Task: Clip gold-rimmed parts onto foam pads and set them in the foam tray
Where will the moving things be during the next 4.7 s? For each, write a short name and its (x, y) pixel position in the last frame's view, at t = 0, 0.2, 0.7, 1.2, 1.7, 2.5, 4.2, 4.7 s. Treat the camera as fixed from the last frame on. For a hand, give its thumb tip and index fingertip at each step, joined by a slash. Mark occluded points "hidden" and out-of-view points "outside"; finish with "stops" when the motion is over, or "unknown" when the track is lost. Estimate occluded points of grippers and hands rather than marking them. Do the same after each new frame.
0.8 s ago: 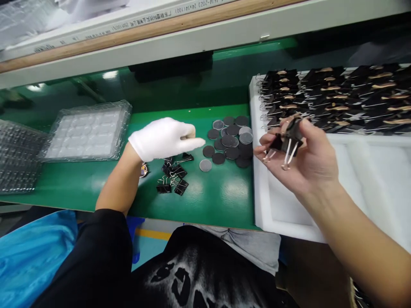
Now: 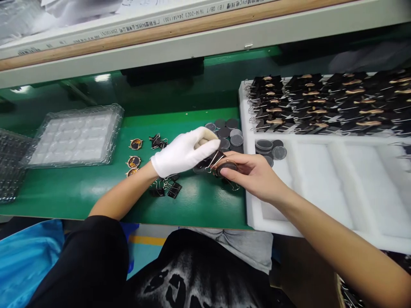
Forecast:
gold watch case with pad and clip: (225, 169) (238, 158) (233, 163) (258, 155) (258, 172) (307, 189) (374, 146) (374, 146)
black binder clip: (209, 160) (216, 152) (224, 147) (233, 161) (238, 176) (269, 185) (356, 147) (356, 147)
left hand: (220, 146)/(215, 148) (219, 158)/(216, 155) (222, 158)/(199, 160) (226, 170)/(203, 173) (234, 184)/(209, 186) (224, 195)/(223, 175) (142, 136)/(143, 117) (142, 180)/(127, 165)
right hand: (218, 171)/(214, 170) (235, 152)/(228, 156) (229, 164)/(223, 164) (247, 163)/(246, 156) (250, 181)/(245, 178) (286, 199)/(272, 183) (276, 171)/(270, 159) unknown

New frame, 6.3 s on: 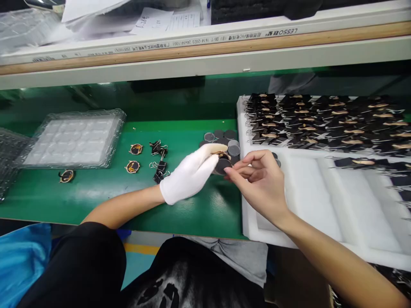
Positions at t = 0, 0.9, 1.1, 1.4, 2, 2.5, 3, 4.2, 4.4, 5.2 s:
gold-rimmed watch case: (222, 159) (235, 163) (229, 175) (214, 191) (229, 179) (245, 164) (241, 169) (236, 184) stops
round black foam pad: (223, 167) (235, 166) (228, 177) (214, 194) (229, 182) (245, 168) (241, 172) (238, 188) stops
black binder clip: hidden (164, 151) (174, 154) (207, 174) (220, 167) (221, 161) (230, 172) (249, 174) (241, 178) (244, 173)
left hand: (217, 156)/(227, 150) (165, 156)/(155, 157) (175, 155)/(166, 157) (210, 176)/(203, 175) (219, 179)/(195, 175) (216, 168)/(195, 171) (225, 181)/(210, 183) (220, 167)/(206, 176) (223, 184)/(195, 179) (225, 185)/(198, 179)
right hand: (225, 169)/(243, 164) (236, 162)/(235, 158) (228, 176)/(224, 172) (215, 195)/(209, 192) (227, 182)/(223, 179) (239, 166)/(236, 164) (233, 176)/(233, 167) (235, 191)/(231, 179) (226, 194)/(230, 182) (232, 190)/(229, 177)

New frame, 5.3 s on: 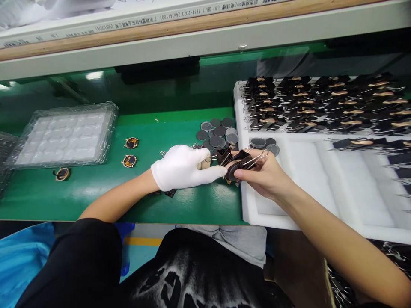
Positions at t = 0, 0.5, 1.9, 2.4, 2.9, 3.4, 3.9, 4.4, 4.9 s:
gold-rimmed watch case: (234, 169) (250, 143) (183, 124) (180, 126) (177, 129) (173, 130) (172, 125) (259, 154) (384, 150)
round black foam pad: (236, 172) (250, 144) (187, 129) (183, 133) (181, 134) (179, 133) (178, 129) (236, 161) (370, 153)
black binder clip: (244, 158) (266, 138) (197, 123) (191, 129) (190, 131) (186, 131) (187, 125) (255, 159) (395, 152)
black binder clip: (223, 157) (232, 153) (171, 134) (171, 134) (171, 134) (171, 134) (171, 130) (229, 155) (357, 153)
left hand: (222, 170)/(197, 168) (218, 165)/(197, 165) (171, 102)/(166, 111) (167, 108)/(164, 115) (187, 134)/(179, 135) (173, 120)/(171, 110) (143, 92)/(158, 98) (224, 162)/(218, 159) (217, 172)/(223, 156)
right hand: (230, 174)/(229, 163) (248, 143)/(252, 138) (187, 125)/(188, 124) (184, 141)/(182, 130) (181, 140)/(181, 132) (177, 141)/(176, 133) (175, 134)/(182, 129) (239, 164)/(238, 157) (382, 151)/(365, 148)

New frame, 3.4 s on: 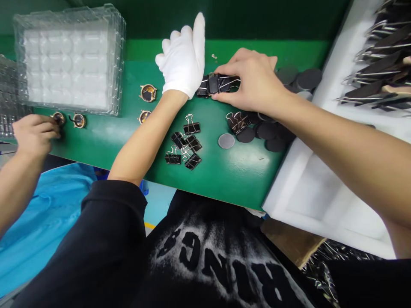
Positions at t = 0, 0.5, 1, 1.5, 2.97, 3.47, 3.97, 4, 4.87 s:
gold-rimmed watch case: (214, 84) (217, 75) (375, 186) outside outside hidden hidden hidden outside
round black foam pad: (214, 85) (217, 78) (310, 163) outside hidden hidden hidden hidden hidden
black binder clip: (227, 83) (234, 73) (356, 175) outside hidden hidden hidden hidden hidden
black binder clip: (203, 87) (206, 79) (302, 155) outside outside hidden hidden hidden outside
gold-rimmed watch case: (145, 117) (145, 117) (145, 117) (145, 117) (145, 117) (145, 117) (154, 121) (160, 119) (289, 150)
round black foam pad: hidden hidden hidden hidden (368, 143) (377, 151) (388, 160) (374, 154) (280, 142)
left hand: (207, 55)/(207, 33) outside (286, 160)/(271, 145) (269, 170)/(286, 148) (238, 143)/(242, 112) (126, 122)/(117, 113) (163, 129)/(148, 101) (168, 129)/(151, 97) (269, 152)/(286, 106)
right hand: (209, 99)/(209, 83) (212, 88)/(222, 78) (320, 176)/(323, 162) outside outside unknown

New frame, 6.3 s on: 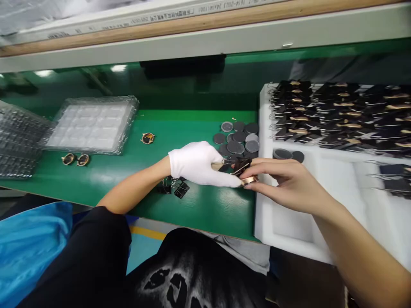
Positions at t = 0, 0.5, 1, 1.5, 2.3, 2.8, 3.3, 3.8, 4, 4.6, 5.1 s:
gold-rimmed watch case: (249, 180) (253, 177) (274, 157) (270, 171) (284, 161) (267, 164) (268, 164) (264, 163) (262, 157) (328, 155) (332, 149)
round black foam pad: (249, 183) (253, 180) (273, 159) (270, 174) (283, 163) (258, 164) (256, 167) (254, 165) (249, 160) (285, 152) (294, 148)
black binder clip: (241, 167) (244, 163) (245, 161) (250, 174) (273, 145) (278, 152) (277, 154) (278, 156) (274, 161) (320, 162) (323, 153)
black binder clip: hidden hidden hidden (182, 160) (192, 152) (199, 146) (249, 155) (255, 150) (254, 144) (302, 127) (313, 133)
left hand: (236, 182)/(204, 168) (244, 183)/(216, 170) (239, 171)/(215, 169) (243, 186)/(221, 179) (213, 147)/(201, 148) (199, 145)/(184, 154) (244, 172)/(214, 164) (245, 151)/(234, 152) (235, 105)/(254, 127) (275, 56)/(298, 112) (328, 48)/(303, 106)
right hand: (244, 184)/(240, 182) (247, 182)/(244, 178) (261, 163)/(258, 157) (265, 177)/(260, 172) (271, 163)/(274, 144) (266, 163)/(261, 158) (262, 165)/(264, 156) (264, 161)/(263, 152) (255, 159)/(269, 154) (306, 154)/(325, 154) (300, 144)/(314, 145)

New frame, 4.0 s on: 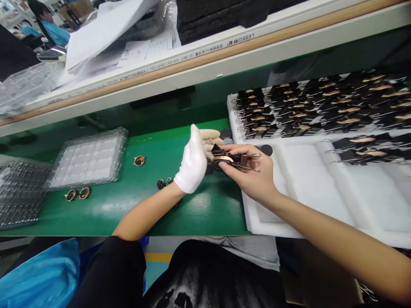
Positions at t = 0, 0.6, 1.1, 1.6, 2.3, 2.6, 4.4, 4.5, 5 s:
gold-rimmed watch case: (223, 159) (311, 160) (304, 148) (303, 147) (286, 139) (283, 140) (393, 165) (393, 162) hidden
round black foam pad: (222, 163) (250, 153) (259, 147) (261, 145) (265, 136) (264, 137) (382, 167) (384, 164) hidden
black binder clip: (239, 160) (269, 155) (274, 146) (277, 146) (282, 138) (281, 139) outside outside hidden
black binder clip: (216, 151) (246, 133) (257, 136) (261, 134) (251, 131) (253, 134) (362, 165) (363, 164) hidden
left hand: (194, 125)/(218, 136) (205, 92)/(241, 121) (229, 86)/(245, 115) (250, 92)/(238, 127) (237, 92)/(217, 126) (238, 96)/(220, 128) (155, 163)/(160, 154) (155, 161)/(160, 153) (161, 200)/(154, 168)
right hand: (220, 162)/(230, 156) (246, 152)/(261, 148) (245, 144)/(258, 142) (247, 144)/(261, 144) (260, 131)/(268, 127) (257, 133)/(267, 128) (387, 164)/(370, 160) (390, 165)/(379, 156) (264, 178)/(257, 163)

